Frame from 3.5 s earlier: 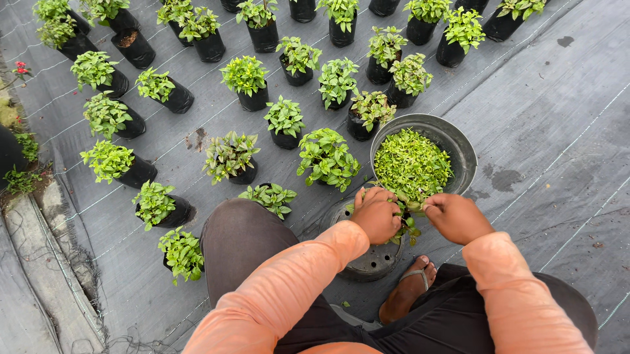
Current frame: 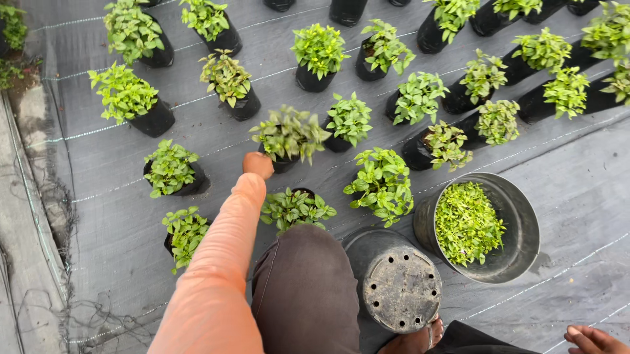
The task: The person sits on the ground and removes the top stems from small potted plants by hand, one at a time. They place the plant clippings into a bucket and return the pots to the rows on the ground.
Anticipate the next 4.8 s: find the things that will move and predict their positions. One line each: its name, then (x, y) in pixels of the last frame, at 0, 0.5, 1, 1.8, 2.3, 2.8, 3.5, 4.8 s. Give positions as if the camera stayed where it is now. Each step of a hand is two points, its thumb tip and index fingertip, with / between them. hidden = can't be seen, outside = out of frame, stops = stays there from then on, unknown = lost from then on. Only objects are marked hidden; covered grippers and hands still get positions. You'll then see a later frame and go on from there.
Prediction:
purplish-green plant in black pot: (287, 140) (446, 268) (438, 317) (451, 321) stops
left hand: (269, 164)/(268, 171) (396, 255)/(393, 249) (409, 293)/(400, 301) (418, 269)/(416, 259) (422, 292)/(419, 291) (425, 294)/(419, 297) (417, 293)/(413, 293) (425, 295)/(421, 284)
right hand: (571, 336)/(571, 335) outside/(565, 349) outside (448, 294)/(445, 277) (436, 295)/(438, 290) (444, 297)/(442, 300) (443, 295)/(443, 298) (449, 289)/(445, 289)

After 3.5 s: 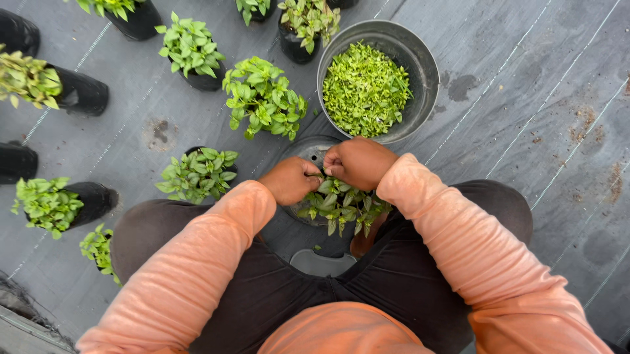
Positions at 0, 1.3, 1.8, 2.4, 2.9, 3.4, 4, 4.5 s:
purplish-green plant in black pot: (340, 195) (340, 195) (340, 195) (337, 171) stops
left hand: (321, 186)/(322, 187) (325, 184)/(325, 175) (317, 162)/(312, 162) (297, 168)/(292, 171) (297, 209)/(297, 196) (302, 209)/(304, 206) (304, 211)/(306, 214) (304, 209)/(306, 213)
right hand: (330, 177)/(334, 180) (338, 169)/(339, 170) (390, 158)/(386, 156) (367, 158)/(360, 151) (314, 219)/(307, 206) (314, 216)/(318, 206) (313, 213)/(323, 210) (318, 204)/(325, 210)

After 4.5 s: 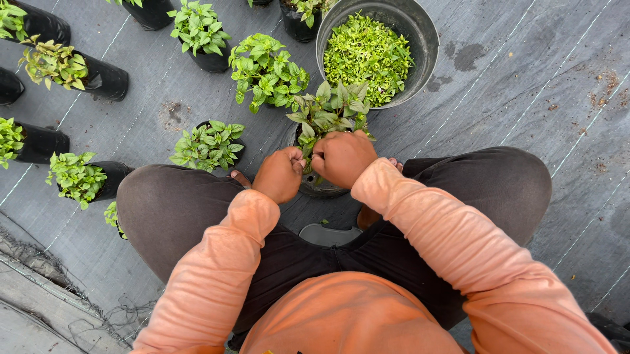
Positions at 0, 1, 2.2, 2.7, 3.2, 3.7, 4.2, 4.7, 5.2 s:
left hand: (301, 168)/(303, 172) (299, 144)/(300, 149) (306, 152)/(310, 157) (307, 151)/(311, 156) (307, 151)/(308, 153) (312, 156)/(305, 152) (307, 155)/(307, 150) (309, 156)/(310, 156) (307, 156)/(310, 156)
right hand: (312, 157)/(320, 166) (317, 150)/(319, 147) (318, 154)/(323, 155) (317, 149)/(328, 157) (328, 138)/(334, 143) (325, 152)/(322, 150) (322, 157)/(322, 151) (321, 150)/(326, 149) (320, 147)/(325, 147)

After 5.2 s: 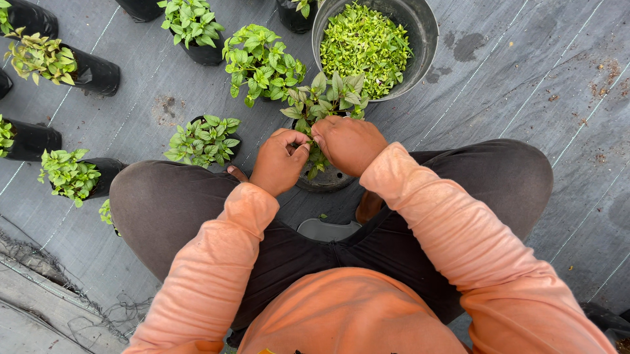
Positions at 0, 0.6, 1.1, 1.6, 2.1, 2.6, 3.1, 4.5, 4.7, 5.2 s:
left hand: (305, 152)/(308, 151) (309, 162)/(311, 148) (308, 166)/(313, 161) (302, 161)/(309, 153) (307, 165)/(306, 156) (302, 162)/(305, 154) stops
right hand: (318, 142)/(323, 142) (376, 86)/(373, 76) (314, 184)/(323, 182) (321, 162)/(319, 164) (318, 162)/(316, 160) (318, 161)/(317, 163) (318, 160)/(317, 163) (317, 164)/(314, 148) (316, 163)/(313, 153) (319, 155)/(318, 159)

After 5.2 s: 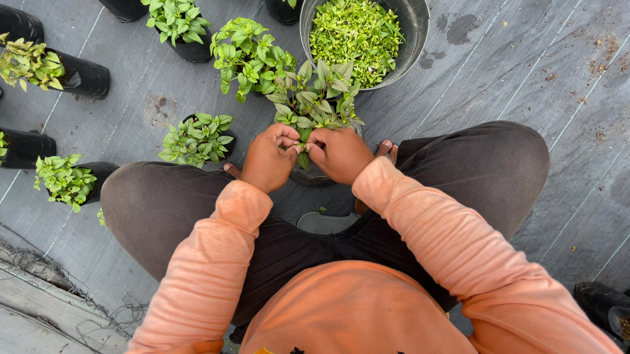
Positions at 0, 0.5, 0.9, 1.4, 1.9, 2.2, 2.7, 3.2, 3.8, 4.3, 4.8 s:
left hand: (296, 154)/(297, 144) (296, 154)/(297, 147) (304, 151)/(308, 151) (319, 145)/(318, 140) (316, 143)/(314, 145) (314, 138)/(315, 140) (310, 136)/(313, 141) (309, 136)/(313, 136) (320, 140)/(320, 139) (315, 141)/(316, 139) (310, 141)/(314, 140)
right hand: (311, 147)/(311, 151) (320, 153)/(321, 157) (381, 70)/(387, 46) (333, 154)/(331, 141) (324, 147)/(333, 150) (326, 141)/(329, 146) (323, 136)/(327, 142) (352, 99)/(346, 95) (334, 148)/(338, 144) (328, 146)/(329, 140) (330, 139)/(330, 144)

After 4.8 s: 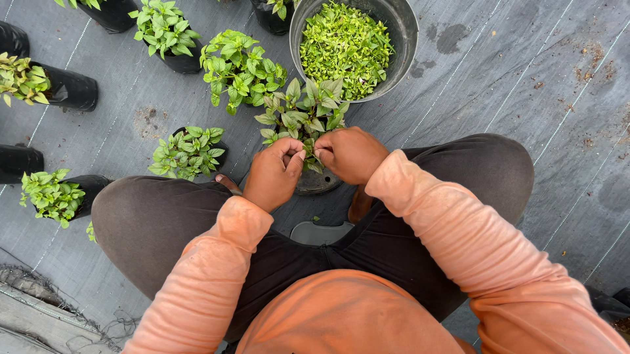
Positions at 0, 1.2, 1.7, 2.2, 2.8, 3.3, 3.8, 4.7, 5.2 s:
left hand: (301, 158)/(304, 158) (302, 172)/(301, 167) (297, 173)/(298, 172) (298, 172)/(298, 170) (305, 168)/(302, 161) (311, 150)/(302, 151) (300, 126)/(298, 123) (280, 142)/(278, 136) (273, 148)/(272, 147)
right hand: (320, 157)/(320, 161) (314, 160)/(309, 151) (310, 162)/(310, 158) (309, 159)/(312, 154) (349, 82)/(358, 49) (331, 147)/(330, 146) (317, 132)/(321, 126) (296, 134)/(286, 132) (301, 139)/(304, 140)

